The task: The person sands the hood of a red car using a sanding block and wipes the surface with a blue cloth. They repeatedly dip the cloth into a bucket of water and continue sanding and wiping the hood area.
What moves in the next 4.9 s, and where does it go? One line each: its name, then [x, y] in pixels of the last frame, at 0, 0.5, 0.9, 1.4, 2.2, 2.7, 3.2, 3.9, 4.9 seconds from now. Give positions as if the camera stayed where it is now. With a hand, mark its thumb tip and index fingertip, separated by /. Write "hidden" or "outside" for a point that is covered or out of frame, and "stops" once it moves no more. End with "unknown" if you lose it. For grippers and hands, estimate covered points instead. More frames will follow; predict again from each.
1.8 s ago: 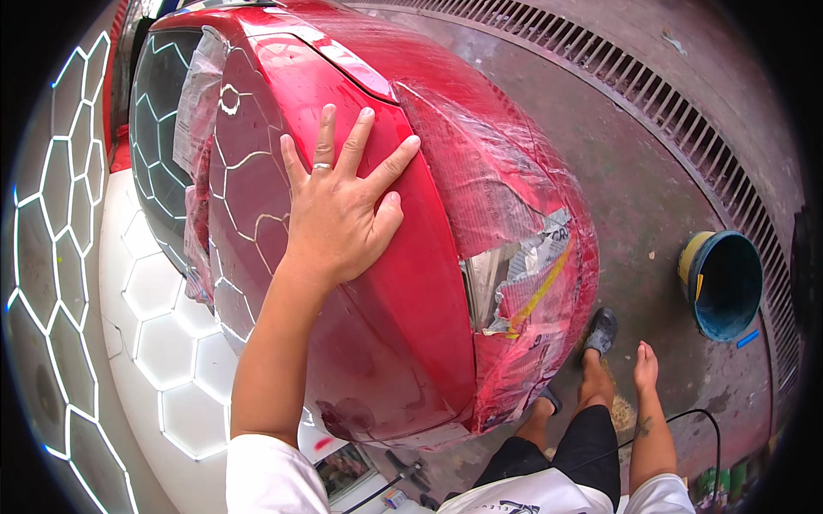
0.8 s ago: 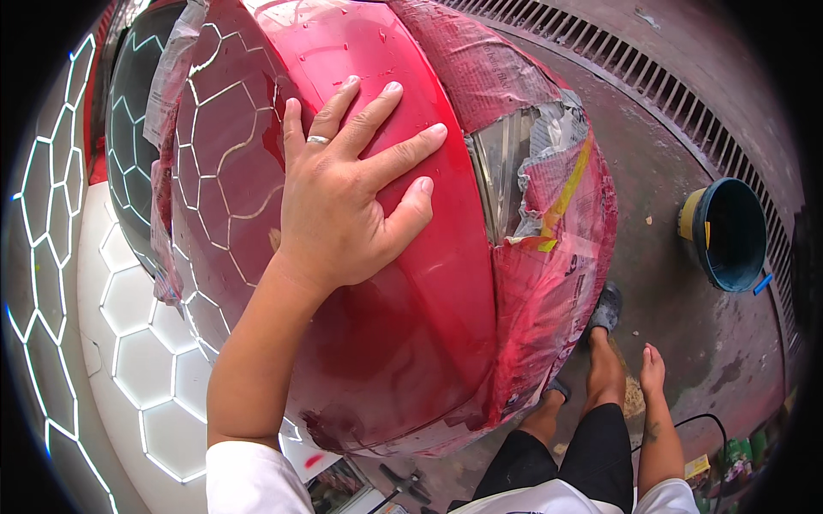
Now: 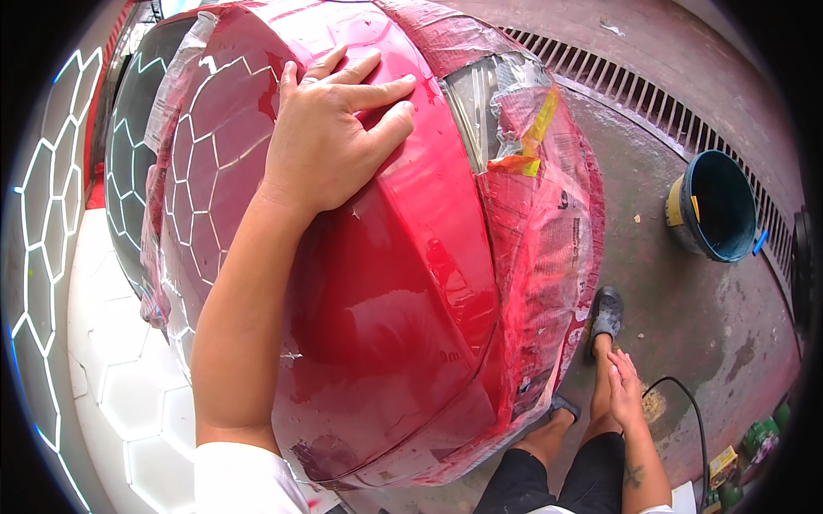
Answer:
left hand: [400, 111]/[404, 80] [407, 109]/[408, 79] [471, 229]/[460, 165] [487, 416]/[479, 378] [360, 498]/[357, 491] [391, 509]/[390, 504] outside outside [244, 455]/[218, 441]
right hand: [613, 368]/[611, 355] [612, 367]/[611, 353] [606, 367]/[608, 342] [728, 144]/[685, 109] unknown

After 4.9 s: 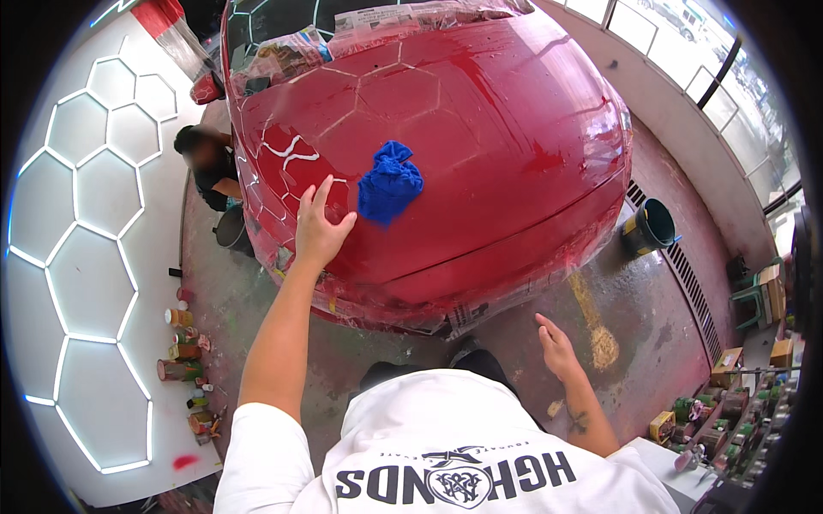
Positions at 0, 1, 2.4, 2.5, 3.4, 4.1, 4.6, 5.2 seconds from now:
blue cloth: [390, 182] [312, 162] [336, 197] [338, 195] [401, 200] [413, 202] stops
small dark sanding block: hidden [407, 421] [411, 294] [414, 290] [393, 295] [472, 274] [395, 298] [402, 295]
left hand: [353, 217]/[330, 176] [321, 173]/[315, 160] [343, 207]/[344, 193] [345, 207]/[345, 193] [407, 207]/[408, 196] [416, 211]/[420, 198] [416, 209]/[423, 194] [415, 210]/[429, 197]
right hand: [541, 329]/[538, 317] [416, 422]/[424, 412] [398, 277]/[419, 296] [400, 278]/[421, 297] [369, 286]/[399, 284] [439, 265]/[467, 267] [377, 281]/[405, 293] [384, 285]/[411, 286]

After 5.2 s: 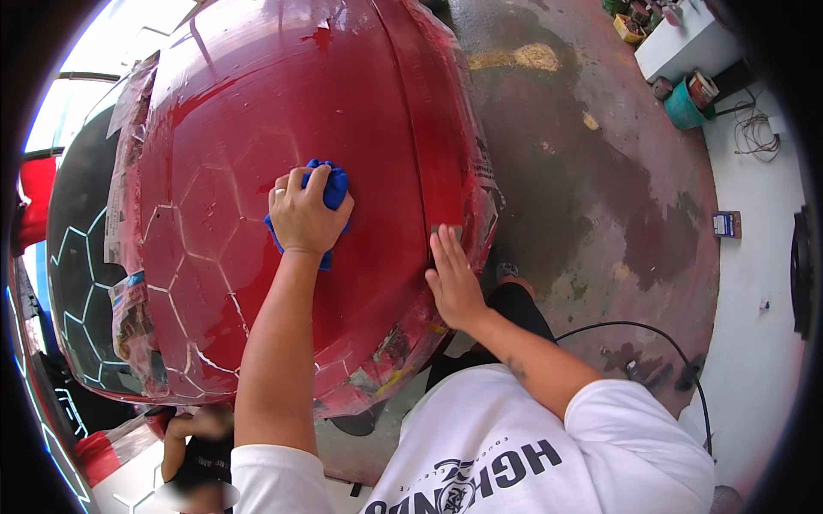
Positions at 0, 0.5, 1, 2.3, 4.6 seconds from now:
blue cloth: [325, 194] [327, 154] [330, 144] [340, 244] [291, 210]
small dark sanding block: [446, 235] [449, 207] [435, 163] [410, 190] [402, 220]
left hand: [339, 191]/[326, 169] [340, 155]/[327, 133] [343, 146]/[331, 122] [359, 247]/[344, 243] [309, 208]/[291, 201]
right hand: [429, 256]/[437, 221] [432, 233]/[437, 193] [422, 205]/[421, 165] [398, 241]/[393, 202] [394, 246]/[384, 201]

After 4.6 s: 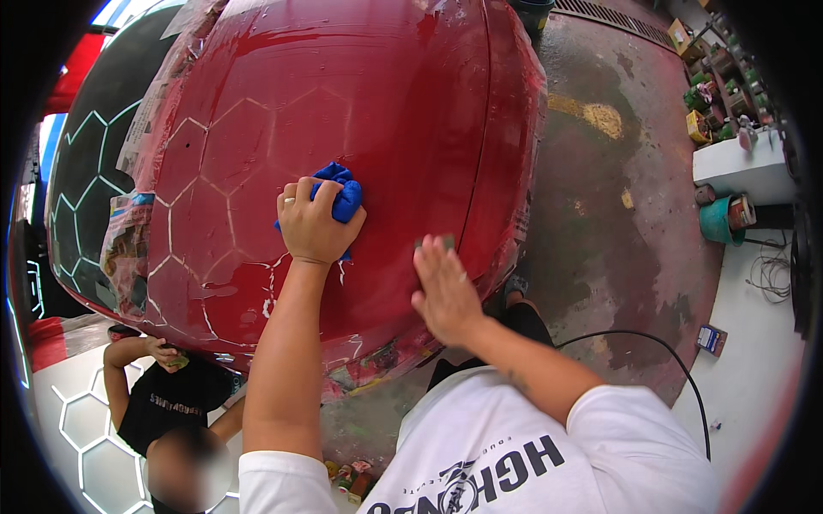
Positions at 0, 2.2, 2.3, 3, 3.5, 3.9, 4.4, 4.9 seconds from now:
blue cloth: [336, 195] [363, 68] [365, 67] [367, 59] [364, 60] [359, 60] [366, 52] [382, 32]
small dark sanding block: [437, 245] [434, 67] [426, 133] [489, 16] [514, 38] [509, 64] [524, 65] [518, 36]
left hand: [353, 199]/[339, 187] [380, 72]/[364, 61] [378, 73]/[362, 63] [377, 71]/[364, 59] [375, 71]/[363, 58] [372, 68]/[358, 56] [372, 62]/[359, 50] [389, 38]/[378, 26]
right hand: [419, 265]/[428, 221] [410, 109]/[418, 76] [409, 161]/[411, 119] [459, 44]/[470, 26] [490, 52]/[498, 39] [484, 85]/[495, 66] [495, 90]/[507, 71] [497, 52]/[507, 40]

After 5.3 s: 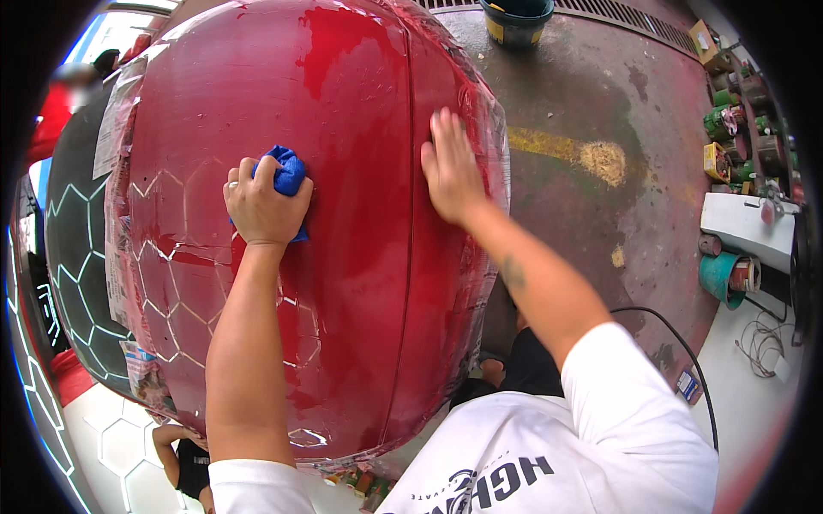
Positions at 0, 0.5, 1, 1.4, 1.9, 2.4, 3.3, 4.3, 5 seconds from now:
blue cloth: [284, 176] [285, 164] [284, 165] [282, 174] [283, 167] [282, 166] [325, 309] [306, 247] [265, 171]
small dark sanding block: [447, 123] [437, 85] [433, 49] [422, 64] [432, 57] [431, 55] [433, 341] [406, 153] [347, 214]
left hand: [295, 181]/[274, 175] [297, 173]/[278, 166] [298, 173]/[280, 164] [295, 178]/[278, 173] [296, 180]/[279, 171] [295, 175]/[278, 165] [342, 311]/[330, 304] [325, 246]/[303, 242] [281, 165]/[260, 166]
right hand: [420, 172]/[435, 137] [404, 130]/[418, 97] [400, 82]/[415, 56] [398, 107]/[411, 77] [408, 97]/[419, 68] [413, 89]/[425, 61] [418, 358]/[422, 324] [373, 206]/[385, 164] [341, 256]/[330, 209]

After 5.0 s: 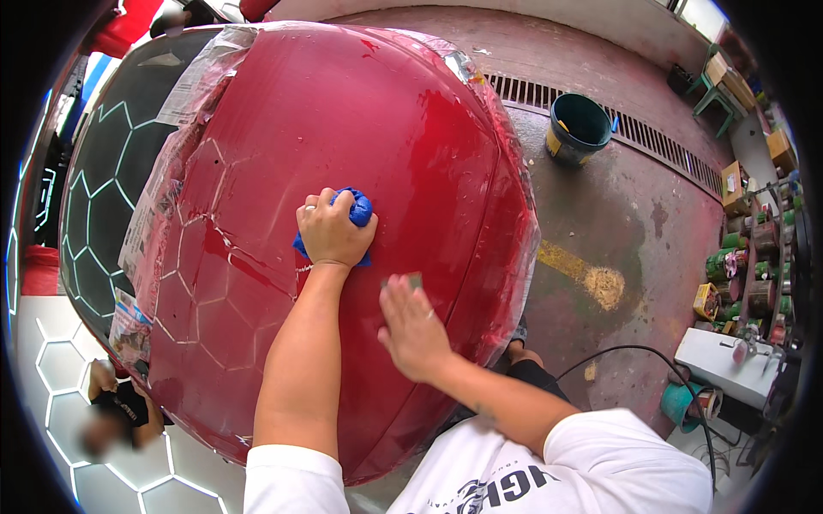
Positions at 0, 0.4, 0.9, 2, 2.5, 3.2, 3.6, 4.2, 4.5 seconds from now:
blue cloth: [351, 215] [351, 204] [351, 203] [343, 204] [346, 200] [352, 192] [348, 201] [350, 192] [345, 200]
small dark sanding block: [405, 283] [434, 163] [438, 162] [467, 234] [493, 164] [473, 111] [445, 217] [481, 121] [464, 208]
left hand: [367, 216]/[350, 208] [368, 202]/[351, 197] [365, 202]/[350, 197] [357, 206]/[344, 196] [358, 204]/[345, 194] stops
right hand: [386, 314]/[394, 273] [403, 202]/[418, 167] [412, 203]/[424, 167] [451, 263]/[460, 223] [464, 194]/[477, 166] [439, 151]/[451, 124] [432, 265]/[433, 225] [458, 155]/[474, 129] [441, 241]/[454, 203]

